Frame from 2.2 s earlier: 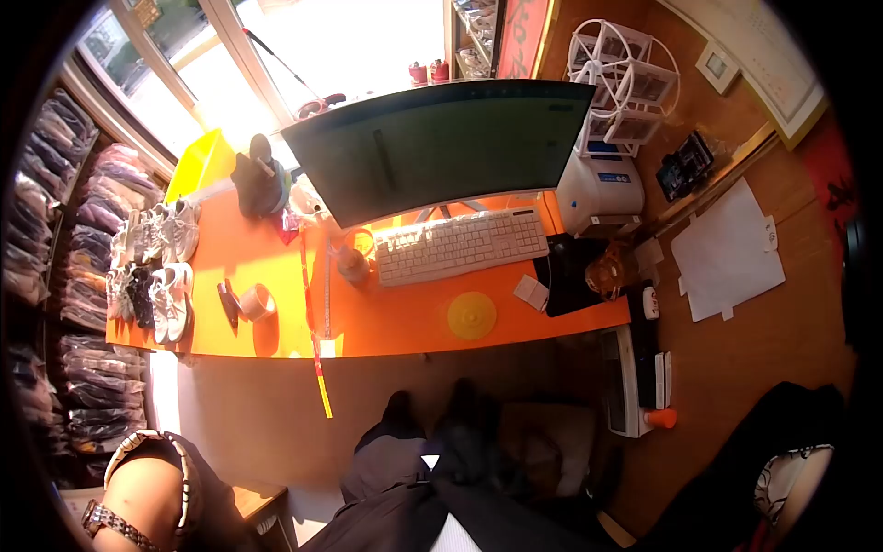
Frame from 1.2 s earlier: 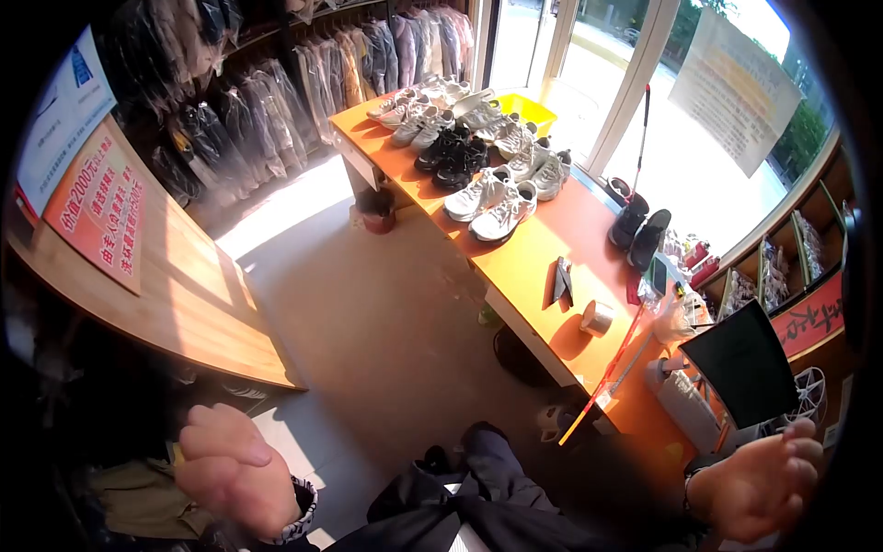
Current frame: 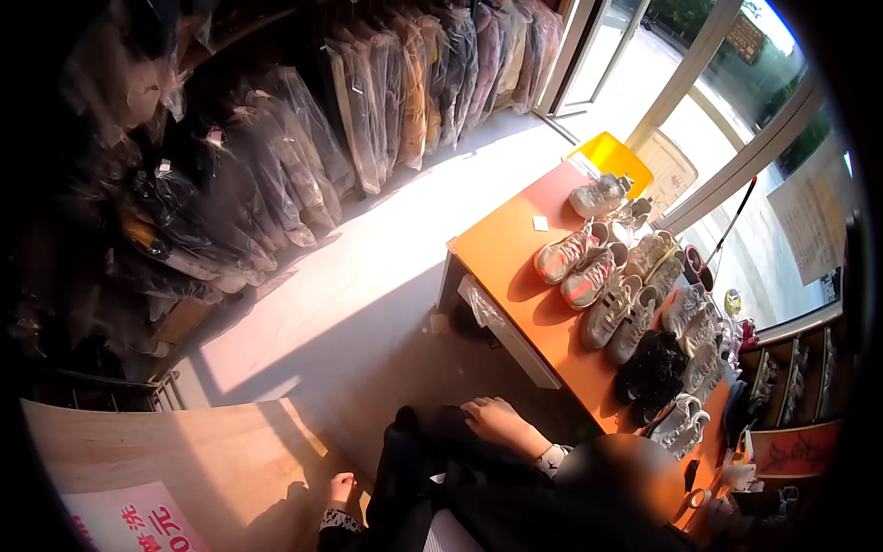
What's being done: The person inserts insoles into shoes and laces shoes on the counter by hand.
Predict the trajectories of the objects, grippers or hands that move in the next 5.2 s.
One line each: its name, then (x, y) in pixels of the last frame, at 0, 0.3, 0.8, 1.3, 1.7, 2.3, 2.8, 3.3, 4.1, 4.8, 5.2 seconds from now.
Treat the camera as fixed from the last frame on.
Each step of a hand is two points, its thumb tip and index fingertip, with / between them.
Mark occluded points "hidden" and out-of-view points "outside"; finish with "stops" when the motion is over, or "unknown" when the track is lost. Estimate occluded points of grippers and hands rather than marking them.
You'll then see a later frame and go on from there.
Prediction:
yellow and white insole: (664, 262) (664, 262) (664, 262) (664, 262) (664, 262) (664, 262) (664, 262) (660, 266) (670, 224) (636, 214) (638, 213)
left hand: (347, 478)/(351, 475) (290, 336)/(292, 333) (300, 232)/(298, 236) (398, 113)/(400, 116) (475, 101)/(475, 106) (588, 124)/(587, 128) (654, 186)/(654, 193) (672, 244)/(676, 252) (684, 215)/(689, 222) (653, 204)/(655, 213) (654, 200)/(654, 211)
right hand: (469, 422)/(466, 409) (462, 286)/(465, 274) (484, 194)/(502, 192) (514, 163)/(531, 170) (575, 147)/(586, 156) (580, 162)/(583, 172) (600, 171)/(596, 179) (618, 170)/(611, 174) (626, 174)/(618, 174) (618, 193)/(615, 197) (606, 203)/(603, 209)

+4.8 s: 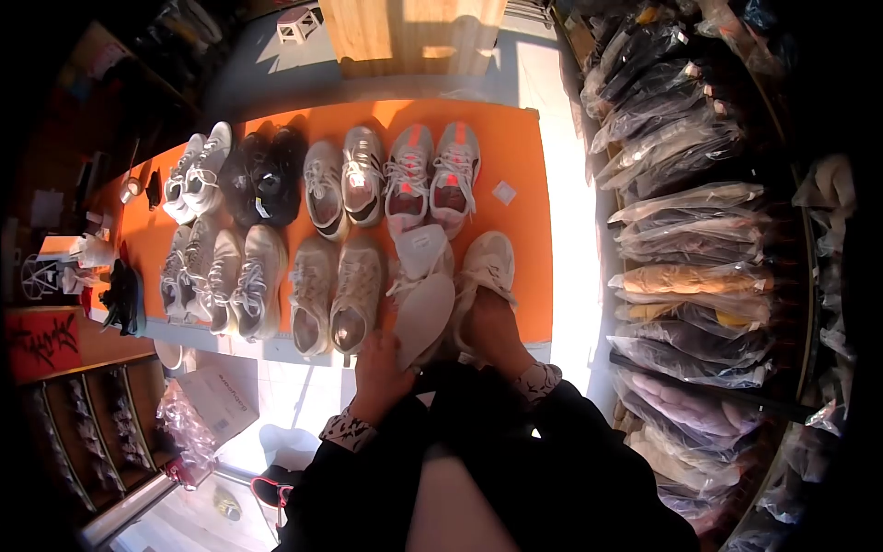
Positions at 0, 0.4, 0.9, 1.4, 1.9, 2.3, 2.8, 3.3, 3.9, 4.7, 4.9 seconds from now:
white sneaker with loose laces: (486, 286) (486, 286) (486, 286) (483, 282) (492, 292) (489, 286) (494, 293) (497, 279) (501, 280) (502, 293) (507, 297)
yellow and white insole: (422, 317) (422, 314) (438, 327) (448, 352) (482, 332) (484, 326) (489, 330) hidden hidden hidden hidden
small light blue tag: hidden hidden (532, 234) (518, 201) stops
left hand: (409, 366)/(396, 344) (413, 364)/(400, 339) (413, 373)/(413, 351) (447, 353)/(455, 347) (482, 342)/(479, 338) (488, 352)/(484, 327) (490, 343)/(474, 351) (494, 304)/(491, 286) (501, 321)/(496, 287) (505, 345)/(509, 302) (517, 331)/(515, 290)
right hand: (473, 309)/(472, 292) (472, 296)/(468, 282) (538, 231)/(539, 215) (492, 318)/(508, 287) (503, 304)/(513, 291) (492, 315)/(507, 299) (507, 317)/(514, 294) (496, 327)/(504, 297) (528, 323)/(516, 271) (528, 314)/(511, 281) (529, 312)/(512, 287)

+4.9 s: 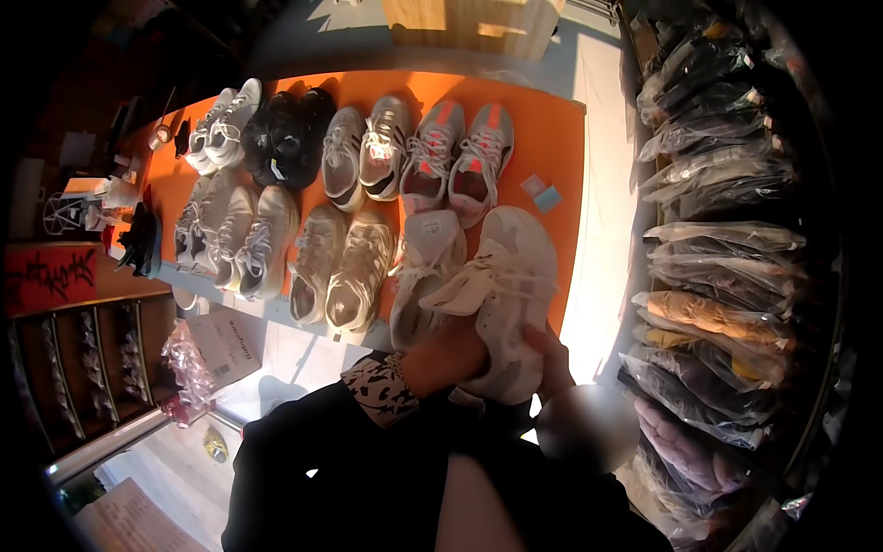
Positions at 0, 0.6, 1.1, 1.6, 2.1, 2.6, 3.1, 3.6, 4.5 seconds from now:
white sneaker with loose laces: (510, 304) (525, 299) (511, 301) (509, 298) (512, 288) (516, 291) (522, 291) (506, 303) (491, 289)
left hand: (510, 345)/(517, 300) (526, 350)/(533, 316) (506, 325)/(506, 284) (513, 362)/(520, 319) (511, 320)/(495, 271) (501, 320)/(498, 280) (503, 326)/(508, 292) (494, 359)/(509, 327) (455, 363)/(464, 346)
right hand: (526, 328)/(517, 295) (553, 322)/(526, 307) (533, 326)/(520, 300) (528, 329)/(514, 298) (530, 318)/(517, 286) (523, 329)/(523, 284) (532, 329)/(534, 289) (532, 329)/(514, 305) (518, 315)/(523, 293)

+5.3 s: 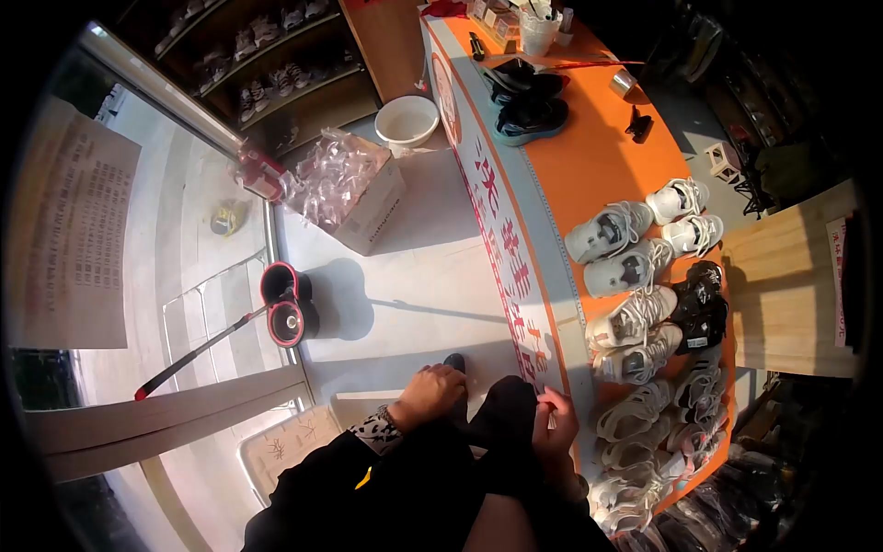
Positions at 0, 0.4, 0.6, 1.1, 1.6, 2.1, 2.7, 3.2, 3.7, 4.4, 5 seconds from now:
white sneaker with loose laces: (624, 517) (624, 517) (624, 517) (624, 517) (624, 517) (624, 517) (624, 517) (624, 517) (624, 517) (639, 504) (648, 502)
clear plastic shoe shaper: hidden hidden hidden hidden hidden (303, 194) (373, 247) (509, 502) outside (633, 530) hidden
clear plastic shoe shaper: hidden hidden hidden hidden hidden (303, 193) (363, 241) (530, 464) (636, 507) (643, 503) hidden
left hand: (461, 390)/(461, 381) (391, 284)/(388, 276) (354, 233)/(347, 225) (320, 211)/(305, 208) (306, 212)/(301, 204) (303, 203)/(303, 192) (339, 252)/(388, 252) (504, 477)/(541, 472) (625, 516)/(646, 498) (634, 515)/(641, 503) (645, 525)/(665, 516)
right hand: (548, 404)/(550, 392) (480, 271)/(476, 261) (442, 198)/(439, 190) (417, 191)/(417, 191) (364, 188)/(367, 189) (358, 194)/(363, 193) (361, 259)/(407, 249) (487, 501)/(514, 517) outside (617, 542)/(624, 540) (633, 525)/(640, 524)

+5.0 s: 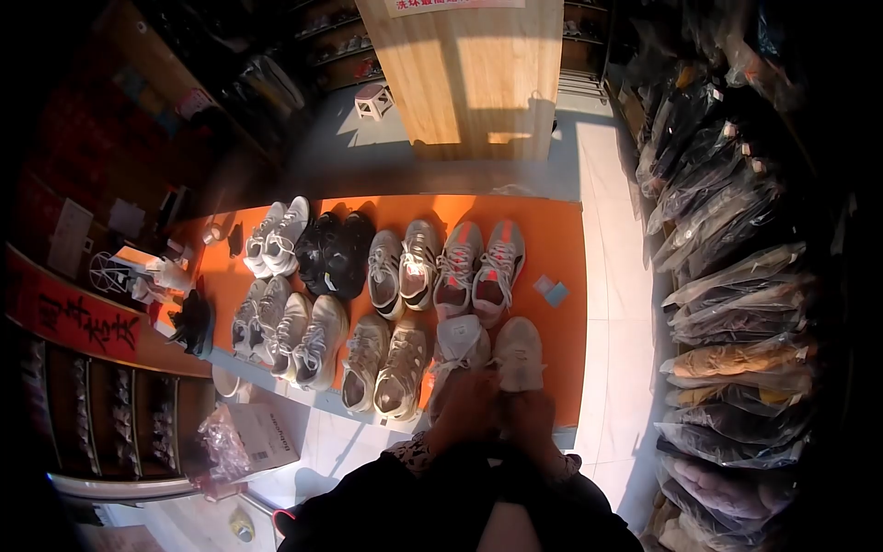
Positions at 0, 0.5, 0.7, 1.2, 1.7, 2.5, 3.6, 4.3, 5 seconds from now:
white sneaker with loose laces: (519, 367) (523, 356) (519, 371) (532, 381) (533, 380) (526, 380) stops
left hand: (497, 405)/(497, 376) (513, 374)/(520, 361) (514, 391)/(520, 378) (513, 391)/(519, 377) (512, 383)/(515, 371) (500, 350)/(502, 356) (523, 400)/(533, 384) (524, 407)/(532, 394) (518, 404)/(531, 389)
right hand: (509, 411)/(515, 401) (527, 377)/(537, 368) (528, 390)/(538, 383) (533, 397)/(535, 381) (516, 405)/(515, 396) (519, 400)/(522, 394) (537, 396)/(544, 384) (532, 393)/(530, 396) (568, 407)/(565, 408)

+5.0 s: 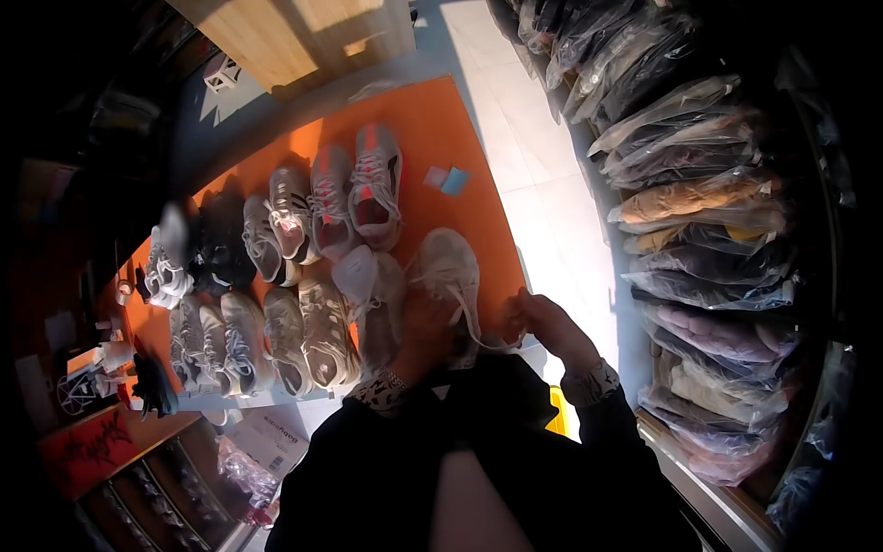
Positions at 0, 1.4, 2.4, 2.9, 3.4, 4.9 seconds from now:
white sneaker with loose laces: (448, 288) (463, 299) (438, 288) stops
left hand: (450, 325)/(457, 304) (444, 338)/(450, 303) (432, 316)/(421, 286) (424, 284)/(419, 288) (192, 417)/(204, 400) (433, 317)/(431, 303)
right hand: (504, 317)/(502, 318) (503, 241)/(502, 243) (472, 264)/(477, 245) (441, 286)/(462, 270) (440, 288)/(461, 272) (445, 214)/(437, 224)

